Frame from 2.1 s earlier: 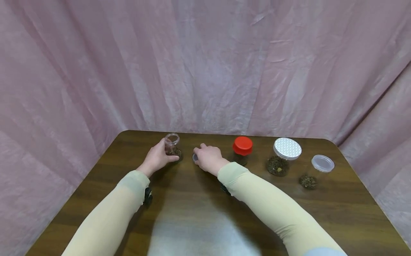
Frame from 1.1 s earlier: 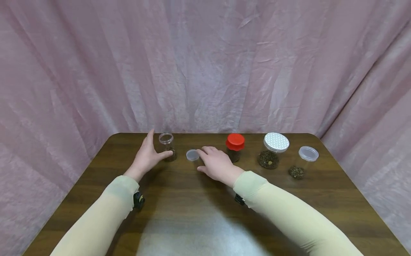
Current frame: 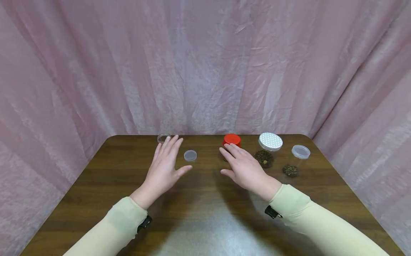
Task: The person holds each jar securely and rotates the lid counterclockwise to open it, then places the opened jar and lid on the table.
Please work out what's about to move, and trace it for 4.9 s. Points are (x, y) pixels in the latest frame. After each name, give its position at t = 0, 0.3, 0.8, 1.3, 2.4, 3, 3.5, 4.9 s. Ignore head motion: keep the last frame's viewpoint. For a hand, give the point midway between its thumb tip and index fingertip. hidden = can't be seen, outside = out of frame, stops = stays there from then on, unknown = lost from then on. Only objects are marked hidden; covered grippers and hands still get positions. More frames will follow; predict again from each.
red screw lid: (232, 140) (232, 140) (232, 140) (232, 140) (227, 143) (222, 148) (218, 155) (210, 171)
clear herb jar for the red lid: (229, 154) (229, 154) (229, 154) (229, 154) (226, 157) (220, 163) (217, 170) (209, 186)
left hand: (185, 153) (195, 161) (204, 166) (206, 168) (204, 171) (202, 171) (201, 173) (202, 176)
right hand: (219, 160) (222, 159) (227, 156) (228, 152) (226, 151) (221, 156) (217, 163) (212, 179)

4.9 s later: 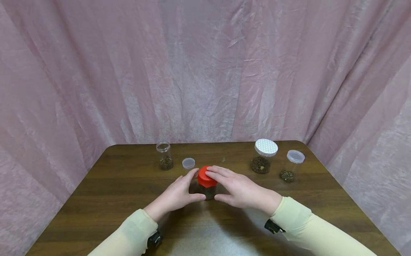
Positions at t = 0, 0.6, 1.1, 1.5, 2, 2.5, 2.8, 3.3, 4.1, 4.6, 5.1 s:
red screw lid: (207, 176) (205, 179) (206, 179) (205, 179) (209, 179) (212, 183) stops
clear herb jar for the red lid: (207, 191) (205, 194) (205, 193) (203, 192) (201, 189) stops
right hand: (210, 184) (208, 187) (208, 187) (208, 186) (208, 179) (205, 178) (205, 177) (205, 177) (203, 180) stops

